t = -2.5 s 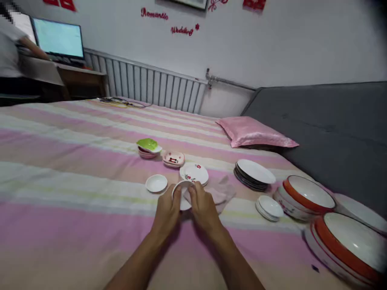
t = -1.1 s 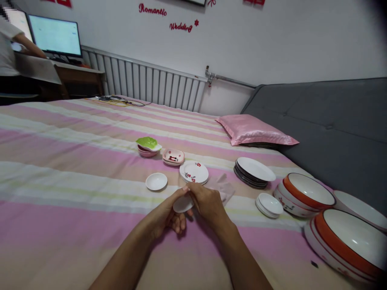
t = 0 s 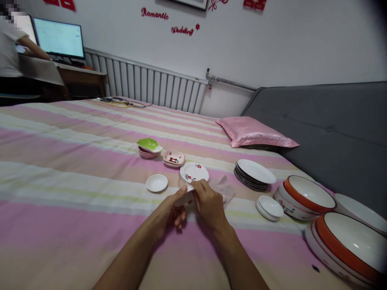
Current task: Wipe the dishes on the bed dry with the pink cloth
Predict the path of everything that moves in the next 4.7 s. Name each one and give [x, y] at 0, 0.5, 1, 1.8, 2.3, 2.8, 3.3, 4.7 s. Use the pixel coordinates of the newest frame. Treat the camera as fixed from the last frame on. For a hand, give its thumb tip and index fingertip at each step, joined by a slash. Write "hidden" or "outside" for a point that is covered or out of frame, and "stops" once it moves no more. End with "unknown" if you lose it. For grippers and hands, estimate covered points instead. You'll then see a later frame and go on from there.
left hand: [184, 186]/[188, 212] [183, 189]/[190, 208] [180, 187]/[191, 197] [185, 186]/[190, 210] [181, 184]/[191, 208] [180, 183]/[194, 196] [185, 187]/[190, 203] [184, 187]/[192, 209]

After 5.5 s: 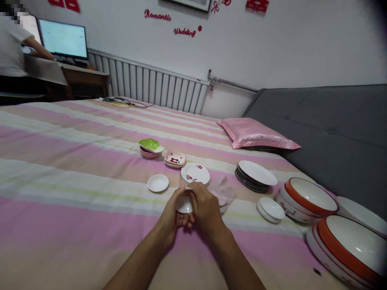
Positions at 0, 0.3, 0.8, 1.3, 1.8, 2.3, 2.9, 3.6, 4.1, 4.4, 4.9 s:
small white bowl: [185, 201] [184, 200] [184, 198] [185, 199] [185, 199] [183, 195] [188, 195] [190, 196] [192, 189] [190, 191] [188, 197]
left hand: [184, 186]/[195, 204] [183, 184]/[195, 204] [180, 184]/[192, 197] [180, 184]/[185, 216] [182, 185]/[183, 215] [178, 183]/[189, 202] [184, 195]/[187, 190] [188, 194]/[187, 204] [198, 194]/[191, 191] [197, 196]/[192, 191] [184, 192]/[188, 189]
right hand: [191, 191]/[186, 189] [191, 190]/[187, 191] [192, 189]/[188, 191] [192, 192]/[188, 190] [193, 192]/[188, 188] [194, 190]/[187, 190] [197, 191]/[194, 191] [197, 188]/[195, 190] [199, 183]/[196, 189] [199, 185]/[195, 188] [196, 190]/[194, 191]

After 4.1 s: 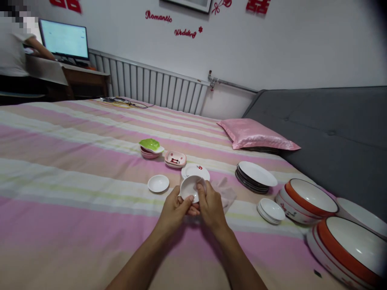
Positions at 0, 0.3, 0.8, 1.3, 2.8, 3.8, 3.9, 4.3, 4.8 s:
small white bowl: [192, 189] [191, 191] [188, 197] [192, 192] [192, 189] [189, 195] [190, 194] [190, 191] [188, 194]
left hand: [199, 195]/[191, 191] [198, 196]/[192, 191] [185, 192]/[188, 189] [195, 193]/[193, 189] [195, 192]/[191, 188] [189, 193]/[189, 200] [191, 193]/[190, 198] [195, 192]/[192, 194] [185, 193]/[186, 188]

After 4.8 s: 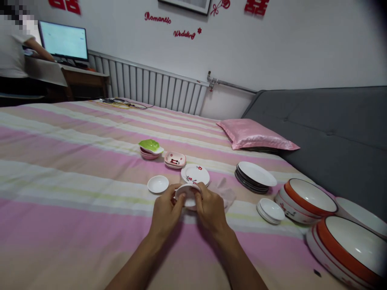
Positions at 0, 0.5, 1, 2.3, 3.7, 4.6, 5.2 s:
small white bowl: [188, 195] [187, 198] [186, 199] [189, 201] [189, 192] [184, 204] [178, 197]
left hand: [185, 193]/[186, 189] [184, 192]/[188, 190] [182, 194]/[186, 192] [184, 195]/[189, 194] [194, 195]/[188, 191] [186, 188]/[194, 194] [172, 183]/[183, 189]
right hand: [197, 191]/[193, 191] [196, 189]/[195, 178] [194, 191]/[187, 186] [194, 191]/[189, 192] [197, 187]/[193, 192] [191, 192]/[190, 196] [203, 191]/[200, 187]

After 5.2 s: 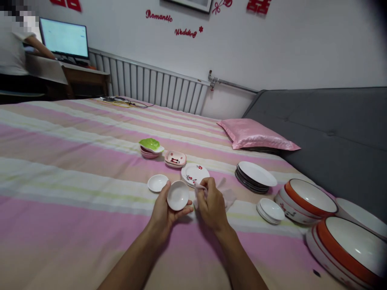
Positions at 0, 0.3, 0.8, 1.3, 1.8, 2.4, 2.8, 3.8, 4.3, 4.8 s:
small white bowl: [178, 196] [184, 201] [181, 198] [181, 196] [182, 197] [186, 202] [183, 198] [190, 200] [187, 197] [186, 196]
left hand: [172, 182]/[183, 188] [182, 185]/[190, 190] [179, 185]/[189, 191] [176, 184]/[186, 194] [180, 183]/[189, 200] [184, 188]/[195, 205] [182, 185]/[193, 194] [188, 189]/[200, 193] [183, 187]/[196, 197] [180, 185]/[196, 208]
right hand: [203, 190]/[200, 186] [196, 194]/[189, 195] [185, 196]/[178, 192] [185, 205]/[175, 204] [183, 203]/[175, 206] [188, 196]/[180, 196] [188, 195]/[182, 192] [194, 191]/[190, 189] [186, 201]/[180, 201] [192, 198]/[185, 200]

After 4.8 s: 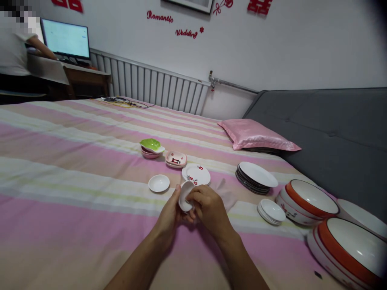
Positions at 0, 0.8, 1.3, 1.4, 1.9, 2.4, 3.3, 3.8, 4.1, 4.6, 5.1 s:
small white bowl: [187, 197] [187, 200] [189, 199] [188, 198] [185, 189] [185, 192] [191, 201] [193, 190] [195, 189] [196, 196] [189, 192]
pink cloth: [226, 194] [225, 195] [226, 195] [226, 195] [224, 195] [206, 198] [206, 206] [207, 203] [206, 204] [206, 208] [225, 199]
left hand: [181, 185]/[197, 208] [186, 187]/[195, 198] [186, 187]/[197, 202] [186, 187]/[195, 200] [185, 189]/[190, 197] [195, 198]/[183, 181] [192, 211]/[196, 185] [196, 203]/[187, 182] [198, 205]/[196, 195] [200, 205]/[201, 209] [195, 204]/[194, 207]
right hand: [193, 198]/[186, 201] [189, 199]/[181, 201] [195, 192]/[187, 189] [194, 193]/[187, 191] [189, 202]/[185, 204] [208, 180]/[210, 182] [197, 189]/[197, 189] [207, 181]/[205, 180] [208, 180]/[205, 179] [203, 183]/[202, 183] [187, 200]/[184, 198]

